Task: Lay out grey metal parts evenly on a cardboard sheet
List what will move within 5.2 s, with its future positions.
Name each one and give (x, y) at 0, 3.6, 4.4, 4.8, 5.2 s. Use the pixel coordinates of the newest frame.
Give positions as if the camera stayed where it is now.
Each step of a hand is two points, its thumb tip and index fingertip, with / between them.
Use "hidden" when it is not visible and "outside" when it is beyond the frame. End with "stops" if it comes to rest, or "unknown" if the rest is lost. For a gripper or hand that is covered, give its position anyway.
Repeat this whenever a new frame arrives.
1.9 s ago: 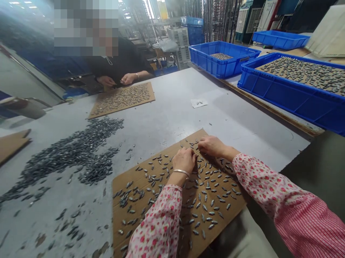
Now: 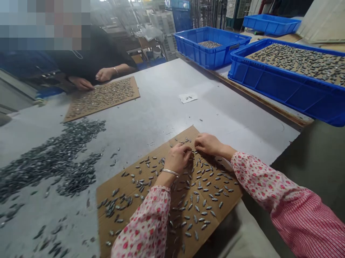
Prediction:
right hand: (197, 147)/(196, 148) (206, 143)/(206, 144) (182, 187)/(186, 185) (179, 181)/(180, 180) (172, 182)/(176, 180)

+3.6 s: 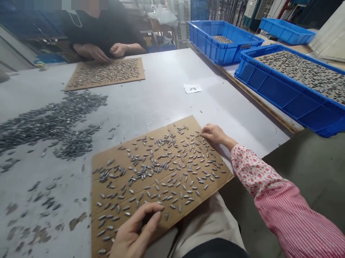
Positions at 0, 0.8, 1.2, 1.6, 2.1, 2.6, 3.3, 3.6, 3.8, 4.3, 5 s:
right hand: (201, 134)/(201, 135) (172, 168)/(176, 168) (171, 163)/(172, 163) (164, 163)/(168, 163) (168, 166)/(170, 165) (173, 168)/(174, 167) (169, 160)/(171, 160) (165, 163)/(169, 162) (166, 161)/(169, 161) (167, 173)/(168, 172) (163, 171)/(164, 170)

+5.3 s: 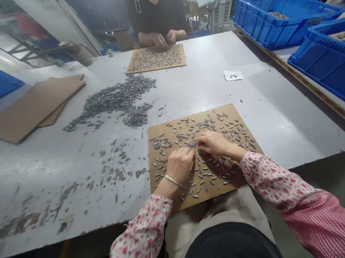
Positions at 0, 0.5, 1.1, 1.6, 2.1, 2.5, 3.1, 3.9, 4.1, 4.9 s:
left hand: (193, 154)/(192, 158) (183, 154)/(184, 152) (180, 149)/(184, 148) (168, 139)/(174, 135) (156, 146)/(157, 143) (157, 146)/(159, 143) (165, 155)/(166, 156) (162, 162)/(164, 163) (166, 162)/(168, 163) (166, 164)/(168, 165)
right hand: (200, 146)/(200, 146) (195, 150)/(196, 150) (187, 138)/(186, 138) (185, 138)/(184, 140) (180, 129)/(179, 129) (177, 134)/(179, 135) (179, 150)/(179, 150) (178, 154)/(181, 155) (178, 150)/(180, 150) (179, 153)/(180, 154)

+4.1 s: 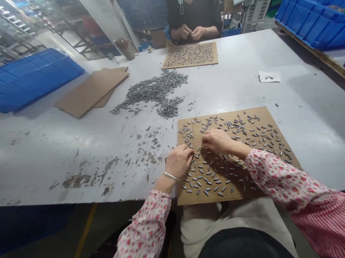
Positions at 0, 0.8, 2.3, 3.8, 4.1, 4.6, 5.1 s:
left hand: (192, 154)/(193, 155) (192, 155)/(193, 157) (187, 143)/(187, 144) (184, 137)/(185, 138) (185, 139)/(187, 141) (187, 134)/(188, 134) (189, 137)/(190, 137)
right hand: (204, 144)/(205, 145) (205, 148)/(205, 149) (195, 142)/(195, 143) (191, 139)/(192, 140) (193, 140)/(194, 139) (195, 140)/(195, 140) (192, 131)/(192, 132)

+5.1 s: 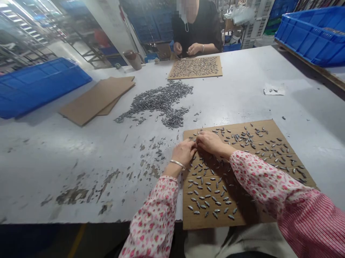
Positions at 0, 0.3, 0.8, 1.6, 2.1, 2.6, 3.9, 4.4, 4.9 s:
left hand: (195, 148)/(196, 149) (196, 148)/(197, 151) (196, 156)/(196, 157) (198, 159)/(198, 159) (210, 159)/(209, 160) (212, 153)/(211, 155) (219, 154)/(216, 156) (217, 154)/(215, 156) (223, 155)/(221, 156)
right hand: (199, 143)/(198, 142) (201, 146)/(202, 146) (199, 154)/(200, 153) (209, 158)/(209, 158) (219, 154)/(219, 154) (217, 159)/(218, 158) (223, 161)/(224, 159) (234, 152)/(233, 153) (231, 149)/(230, 150)

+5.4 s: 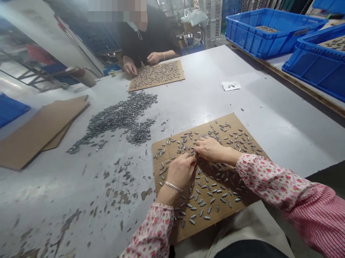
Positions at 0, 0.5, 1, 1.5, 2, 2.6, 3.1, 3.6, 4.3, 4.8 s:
small grey metal part: hidden (196, 122) (199, 107) stops
small grey metal part: hidden hidden hidden (193, 127) (189, 108) stops
small grey metal part: hidden hidden hidden (193, 128) (182, 121) stops
left hand: (195, 161)/(195, 163) (190, 156)/(191, 155) (191, 151)/(191, 152) (192, 152)/(193, 151) (199, 151)/(200, 152) (202, 152)/(201, 153) (204, 151)/(202, 151) (204, 150)/(204, 151) (208, 152)/(207, 155) (210, 153)/(208, 154)
right hand: (198, 153)/(198, 152) (195, 127)/(194, 126) (201, 151)/(202, 150) (195, 130)/(194, 130) (205, 151)/(205, 150) (206, 146)/(206, 147) (205, 147)/(204, 147) (211, 142)/(211, 142) (214, 147)/(214, 147) (209, 141)/(211, 141)

